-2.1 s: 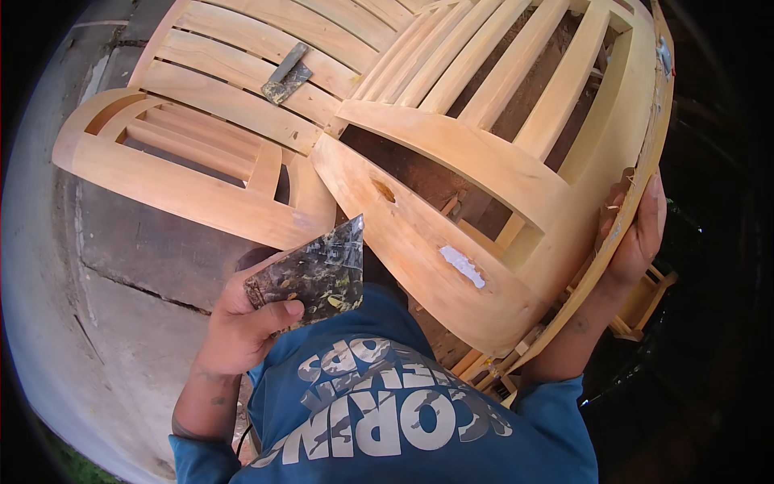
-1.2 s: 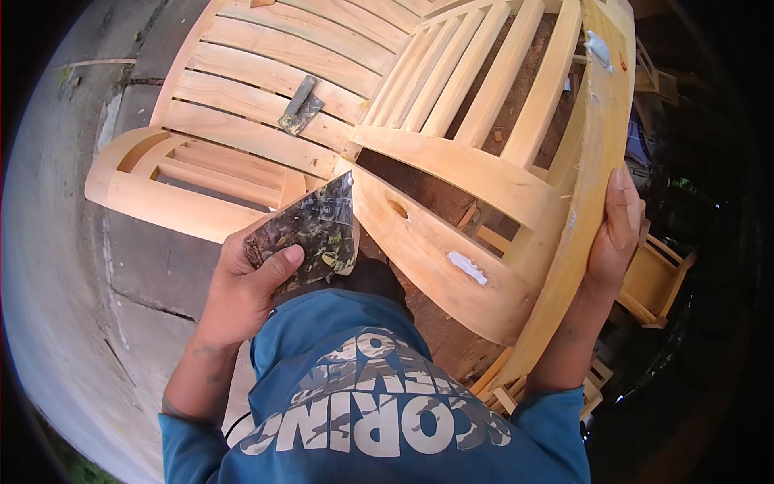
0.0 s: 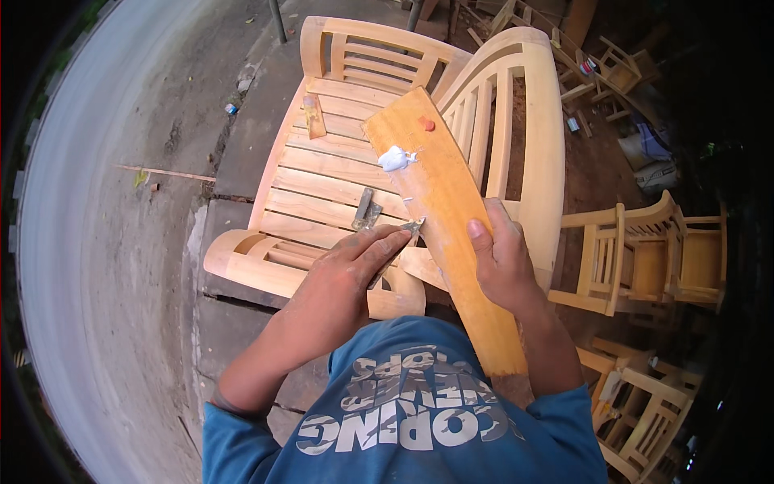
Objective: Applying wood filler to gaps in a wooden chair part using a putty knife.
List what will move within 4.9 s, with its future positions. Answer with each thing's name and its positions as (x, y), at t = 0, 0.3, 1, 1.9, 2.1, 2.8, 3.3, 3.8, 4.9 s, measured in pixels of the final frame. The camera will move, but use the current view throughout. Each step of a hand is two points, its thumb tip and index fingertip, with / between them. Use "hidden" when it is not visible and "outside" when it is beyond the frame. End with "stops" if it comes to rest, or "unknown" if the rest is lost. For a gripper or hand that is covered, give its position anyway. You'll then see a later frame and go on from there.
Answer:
wide stained metal scraper blade: (393, 248) (383, 243) (406, 276) (418, 306) (424, 310) (445, 293) (449, 294) (452, 297) (463, 302)
long thin wooden mixing board: (450, 218) (449, 223) (438, 232) (564, 226) (569, 226) (580, 226) (581, 223) (578, 221) (573, 226)
left hand: (366, 281)/(409, 228) (365, 281)/(404, 232) (374, 308)/(424, 266) (410, 298)/(426, 296) (417, 305)/(430, 299) (442, 300)/(454, 281) (445, 298)/(458, 281) (448, 302)/(460, 287) (459, 308)/(471, 293)
right hand: (473, 219)/(467, 214) (470, 219)/(466, 218) (456, 224)/(456, 220) (576, 203)/(561, 195) (576, 206)/(561, 197) (588, 209)/(573, 199) (589, 208)/(573, 197) (588, 208)/(570, 201) (584, 211)/(568, 201)

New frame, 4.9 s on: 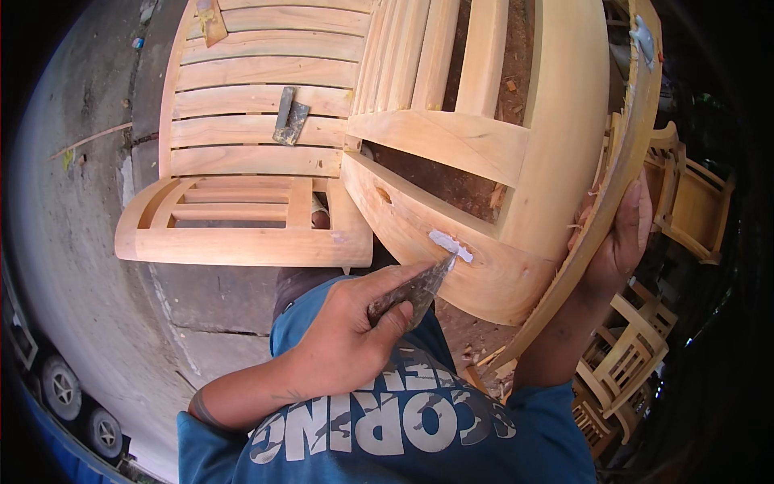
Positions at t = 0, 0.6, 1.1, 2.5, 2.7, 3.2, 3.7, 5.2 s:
wide stained metal scraper blade: (414, 293) (407, 295) (403, 291) (423, 305) (392, 299) (348, 287) (338, 281) (291, 295)
long thin wooden mixing board: (614, 194) (615, 193) (615, 193) (615, 194) (613, 192) (626, 183) (628, 179) (363, 198)
left hand: (407, 307)/(427, 273) (402, 309)/(421, 271) (399, 305)/(417, 269) (415, 321)/(441, 279) (391, 315)/(410, 274) (338, 286)/(355, 251) (324, 284)/(342, 249) (269, 341)/(302, 291)
right hand: (643, 183)/(609, 141) (651, 181)/(616, 158) (649, 183)/(613, 163) (648, 182)/(615, 158) (646, 184)/(615, 151) (638, 178)/(608, 138) (639, 177)/(609, 142) (391, 191)/(395, 164)

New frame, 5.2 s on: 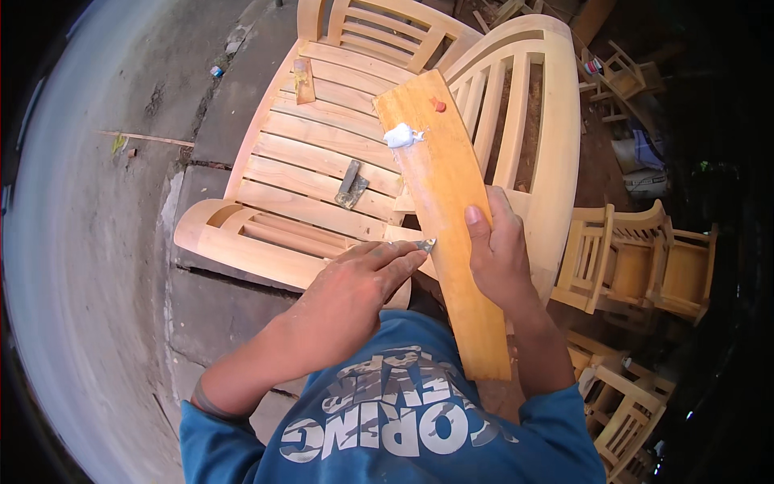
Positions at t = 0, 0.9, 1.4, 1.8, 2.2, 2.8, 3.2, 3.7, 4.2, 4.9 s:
wide stained metal scraper blade: (409, 254) (422, 273) (402, 275) (417, 268) (382, 202) (377, 215) (404, 241) (410, 205) (347, 191) (385, 250)
long thin wooden mixing board: (453, 212) (603, 226) (604, 231) (598, 195) (511, 203) (456, 250) (447, 251) (447, 213) (447, 219) (442, 221)
left hand: (374, 293)/(419, 250) (413, 284)/(435, 250) (397, 291)/(424, 260) (399, 278)/(424, 246) (367, 233)/(406, 184) (343, 272)/(419, 213) (362, 278)/(430, 230) (414, 255)/(444, 235) (295, 234)/(366, 171) (347, 293)/(406, 250)
right hand: (472, 204)/(468, 200) (606, 210)/(597, 191) (606, 218)/(598, 192) (603, 206)/(593, 189) (544, 217)/(527, 202) (481, 277)/(476, 255) (470, 252)/(462, 244) (469, 190)/(439, 173) (477, 219)/(444, 198) (463, 195)/(427, 180)

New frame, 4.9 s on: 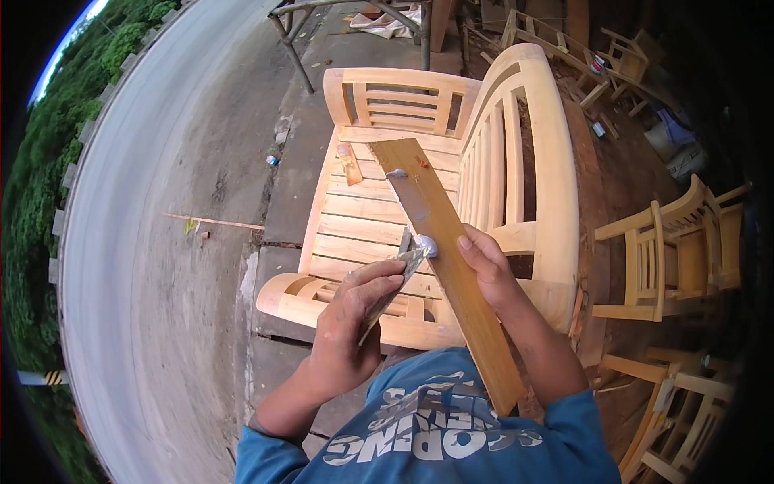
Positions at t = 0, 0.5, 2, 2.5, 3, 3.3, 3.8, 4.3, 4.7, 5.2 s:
wide stained metal scraper blade: (393, 283) (360, 251) (402, 278) (390, 267) (400, 307) (403, 325) (403, 276) (398, 303) (422, 323) (402, 279)
long thin wooden mixing board: (450, 260) (530, 227) (463, 267) (458, 266) (450, 306) (456, 314) (449, 285) (451, 272) (449, 278) (451, 278)
left hand: (377, 318)/(399, 279) (354, 288)/(363, 248) (394, 322)/(419, 284) (352, 300)/(392, 254) (362, 326)/(411, 298) (383, 338)/(421, 316) (400, 311)/(424, 278) (385, 344)/(410, 302) (393, 344)/(435, 313) (366, 301)/(412, 274)
right hand: (459, 236)/(434, 231) (544, 203)/(516, 189) (472, 234)/(445, 233) (467, 244)/(469, 248) (445, 276)/(450, 274) (441, 273)/(449, 275) (445, 250)/(433, 253) (462, 248)/(454, 248) (455, 254)/(457, 254) (460, 257)/(460, 256)

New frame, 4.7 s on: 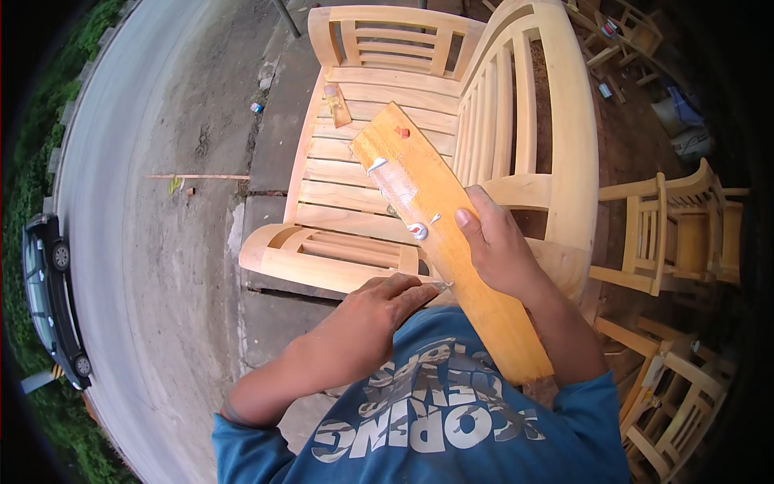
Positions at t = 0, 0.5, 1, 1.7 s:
wide stained metal scraper blade: (421, 289) (398, 237) (371, 214) (390, 196)
left hand: (387, 313)/(437, 278) (354, 265)/(410, 231) (351, 257)/(401, 223) (359, 238)/(412, 213)
right hand: (461, 207)/(463, 207) (467, 211)/(466, 209) (464, 194)/(454, 199) (469, 197)/(457, 188)

